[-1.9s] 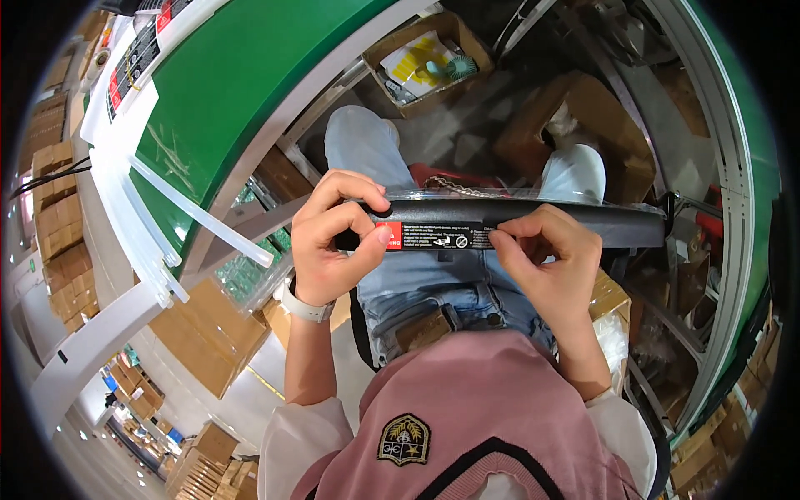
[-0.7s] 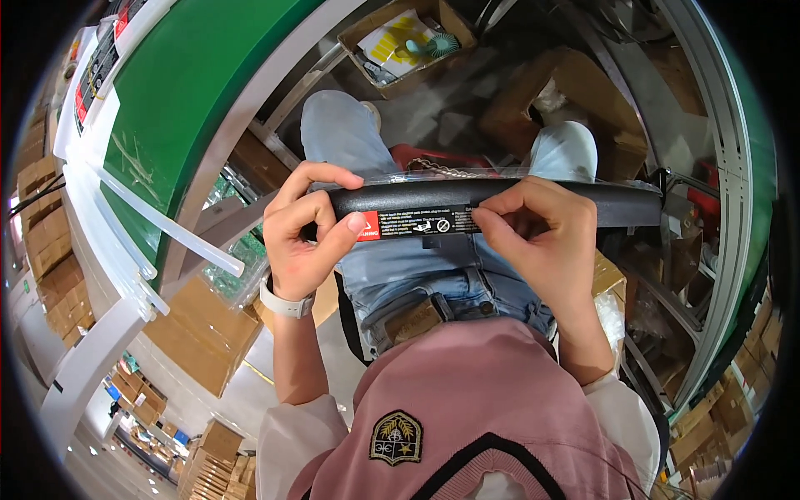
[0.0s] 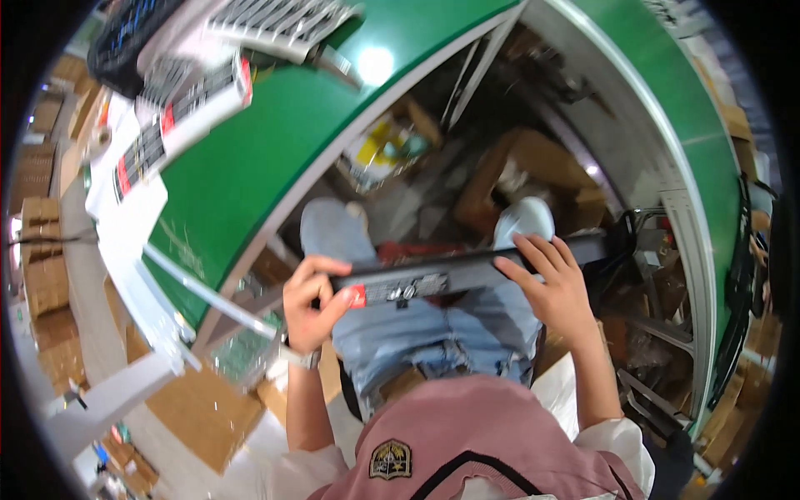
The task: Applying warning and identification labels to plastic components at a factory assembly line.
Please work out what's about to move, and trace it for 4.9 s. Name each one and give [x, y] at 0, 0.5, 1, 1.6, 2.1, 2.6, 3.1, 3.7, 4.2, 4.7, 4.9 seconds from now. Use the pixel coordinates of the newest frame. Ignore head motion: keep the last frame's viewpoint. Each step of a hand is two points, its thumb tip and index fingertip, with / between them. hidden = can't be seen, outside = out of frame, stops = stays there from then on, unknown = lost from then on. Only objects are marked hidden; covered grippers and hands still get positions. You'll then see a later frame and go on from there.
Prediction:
black plastic panel: [469, 272] [605, 203] [703, 105] [691, 59] stops
black plastic panel: hidden hidden hidden hidden hidden hidden hidden hidden [742, 207] [735, 240] [708, 254]
red and black warning label: hidden hidden hidden hidden hidden [243, 87] [221, 96] [657, 20] [742, 277] [757, 347] hidden
sheet of warning labels: [181, 125] [181, 125] [181, 125] [174, 136] [169, 141] [164, 148] [164, 145] [178, 132] stops
left hand: [352, 293]/[321, 308] [385, 302]/[367, 280] [445, 330]/[436, 319] [315, 238]/[294, 209] [231, 111]/[228, 76] [236, 106]/[237, 79] [239, 112]/[210, 71] [212, 125]/[189, 84] [332, 131]/[333, 96] [552, 159]/[559, 150] [669, 187]/[694, 147]
right hand: [533, 280]/[507, 257] [683, 305]/[689, 295] [718, 130]/[724, 134] [255, 72]/[253, 59] [260, 88]/[260, 74] [257, 90]/[252, 73] [238, 98]/[245, 93] [677, 101]/[694, 84] [729, 250]/[741, 280] [737, 326]/[750, 338] [730, 378]/[750, 383]

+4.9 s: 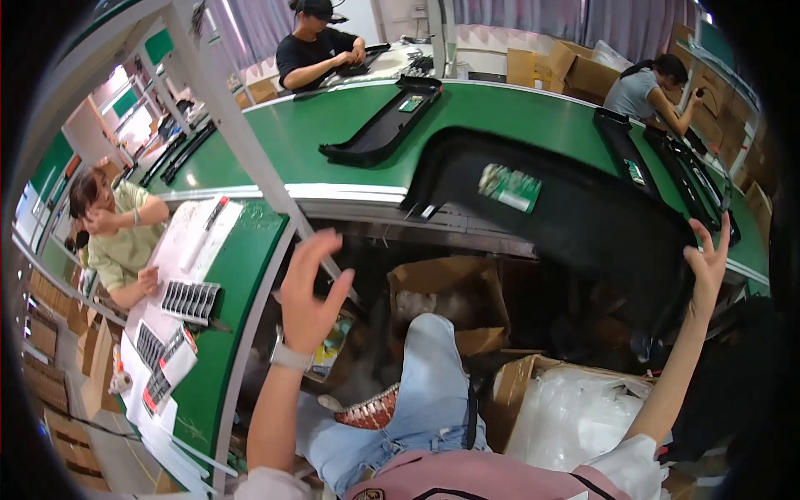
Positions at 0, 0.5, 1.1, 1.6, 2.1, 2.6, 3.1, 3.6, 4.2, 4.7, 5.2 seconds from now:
black plastic panel: [556, 219] [342, 395] [314, 412] [338, 409] [347, 414] [347, 414] [350, 416] [357, 415] [351, 407] [340, 397] [460, 121]
red and black warning label: [726, 194] [507, 217] [310, 428] [311, 435] [314, 435] [315, 436] [314, 437] [313, 435] [305, 439] [308, 425] hidden
left hand: [350, 278]/[334, 246] [285, 412]/[287, 392] [282, 444]/[286, 431] [292, 444]/[287, 451] [293, 443]/[286, 452] [298, 444]/[290, 451] [297, 445]/[285, 459] [295, 443]/[282, 456] [290, 442]/[282, 455] [258, 447]/[260, 447] [332, 430]/[325, 427]
right hand: [690, 249]/[720, 211] [497, 324]/[508, 241] [335, 408]/[336, 404] [332, 412]/[337, 410] [336, 415]/[339, 414] [335, 414]/[341, 412] [336, 414]/[342, 412] [334, 413]/[339, 410] [341, 430]/[318, 425] [469, 348]/[450, 338] [524, 141]/[528, 141]

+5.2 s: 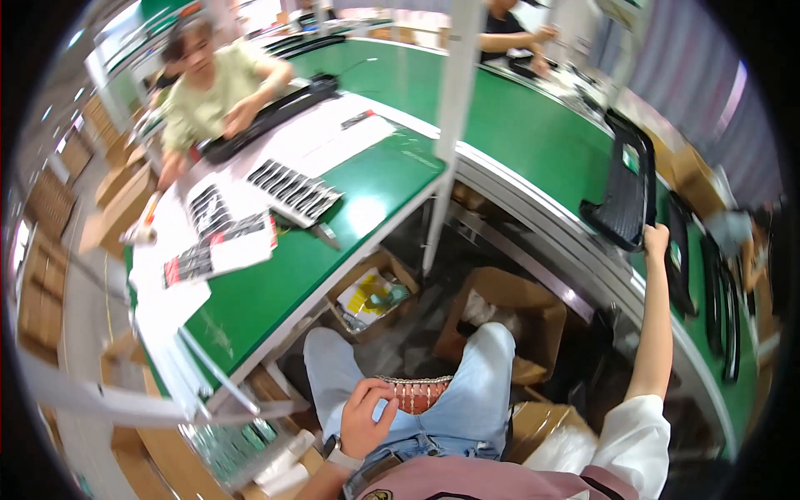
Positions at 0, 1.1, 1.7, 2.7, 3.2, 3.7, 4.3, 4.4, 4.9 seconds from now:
black plastic panel: [625, 181] [531, 146] stops
black plastic panel: [679, 256] [679, 256] [679, 256] [679, 256] [679, 256] [679, 256] [644, 212] [641, 211] [596, 252]
red and black warning label: hidden [264, 226] [268, 227] [266, 253] [333, 252] [364, 245] [649, 211] [646, 208] [631, 218]
left hand: [396, 401]/[392, 396] [256, 239]/[250, 229] [267, 242]/[265, 233] [290, 272]/[291, 258] [348, 274]/[351, 262] [388, 283]/[383, 269] [397, 330]/[391, 327] [413, 328]/[407, 324] [564, 248]/[577, 267]
right hand: [654, 227]/[655, 229] [274, 233]/[275, 217] [274, 241]/[272, 220] [299, 236]/[293, 242] [359, 238]/[351, 249] [413, 237]/[412, 245] [636, 247]/[653, 217] [641, 245]/[654, 213] [601, 310]/[645, 272]

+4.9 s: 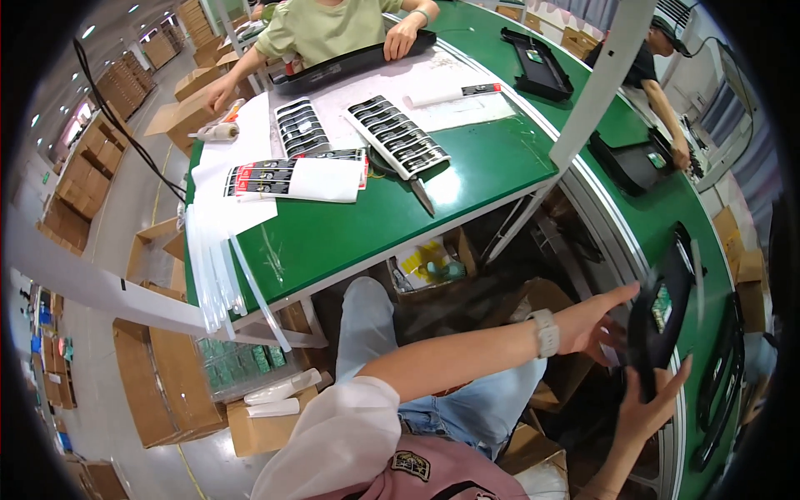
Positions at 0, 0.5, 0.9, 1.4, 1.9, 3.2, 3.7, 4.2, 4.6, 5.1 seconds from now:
black plastic panel: [660, 312] [635, 324] [553, 382] [472, 369] [468, 363] [465, 359] [468, 357] [462, 363] [440, 396] [399, 382]
red and black warning label: [698, 294] [640, 321] [624, 252] [573, 286] [563, 284] [547, 278] [549, 280] [544, 279] [526, 284] outside
left hand: [634, 295]/[634, 317] [550, 336]/[589, 301] [422, 373]/[483, 335] [384, 373]/[441, 344] [382, 367]/[433, 340] [371, 367]/[419, 339] [372, 366]/[420, 338] [362, 370]/[410, 342] [343, 382]/[386, 353] [317, 389]/[346, 359]
right hand: [638, 368]/[688, 350] [610, 396]/[668, 362] [645, 349]/[655, 303] [593, 363]/[601, 315] [586, 361]/[592, 311] [566, 357]/[575, 305] [567, 355]/[577, 305] [564, 359]/[576, 307] [543, 362]/[581, 288] [501, 47]/[549, 6]

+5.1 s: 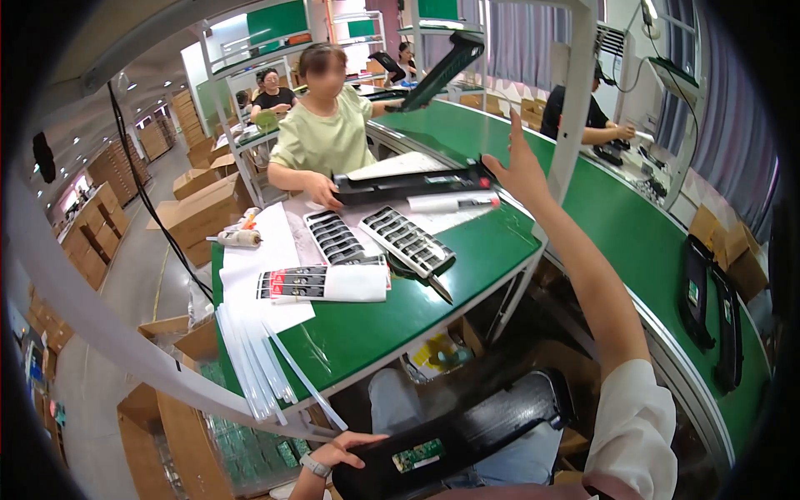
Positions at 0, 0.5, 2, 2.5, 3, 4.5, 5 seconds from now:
black plastic panel: [450, 437] [444, 439] [477, 434] [455, 421] [447, 423] [448, 428] [462, 423]
red and black warning label: [500, 97] hidden [511, 383] [434, 416] [422, 425] [411, 436] [412, 434]
left hand: [363, 466]/[387, 438] [365, 466]/[388, 438] [409, 452]/[420, 420] [382, 417]/[393, 417] [391, 428]/[384, 426] [384, 437]/[361, 440] [381, 435]/[358, 438]
right hand: [489, 154]/[520, 110] [416, 136]/[453, 124] [543, 434]/[544, 386] [471, 414]/[471, 411] [457, 419]/[458, 415] [445, 428]/[455, 428] [443, 430]/[443, 416]

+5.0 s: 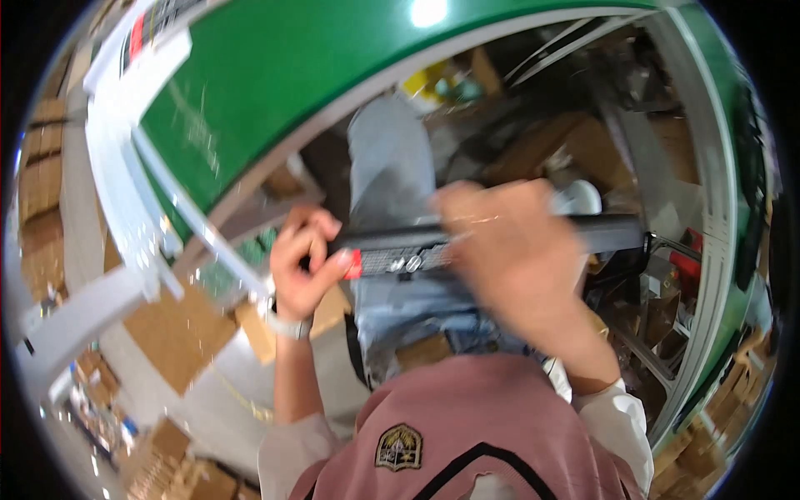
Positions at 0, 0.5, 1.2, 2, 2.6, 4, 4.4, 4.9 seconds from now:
black plastic panel: [488, 244] [476, 203] [624, 71] [694, 34] stops
black plastic panel: hidden hidden hidden [727, 197] [488, 243] [480, 263] stops
red and black warning label: [400, 260] [367, 231] hidden hidden hidden hidden hidden hidden
red and black warning label: hidden hidden hidden hidden hidden [364, 86] [369, 98] [486, 6]
left hand: [347, 256]/[309, 266] [326, 245]/[332, 214] [582, 130]/[599, 102] [726, 225]/[740, 187] [495, 237]/[502, 198] outside outside outside
right hand: [456, 259]/[460, 235] [735, 153]/[755, 153] unknown

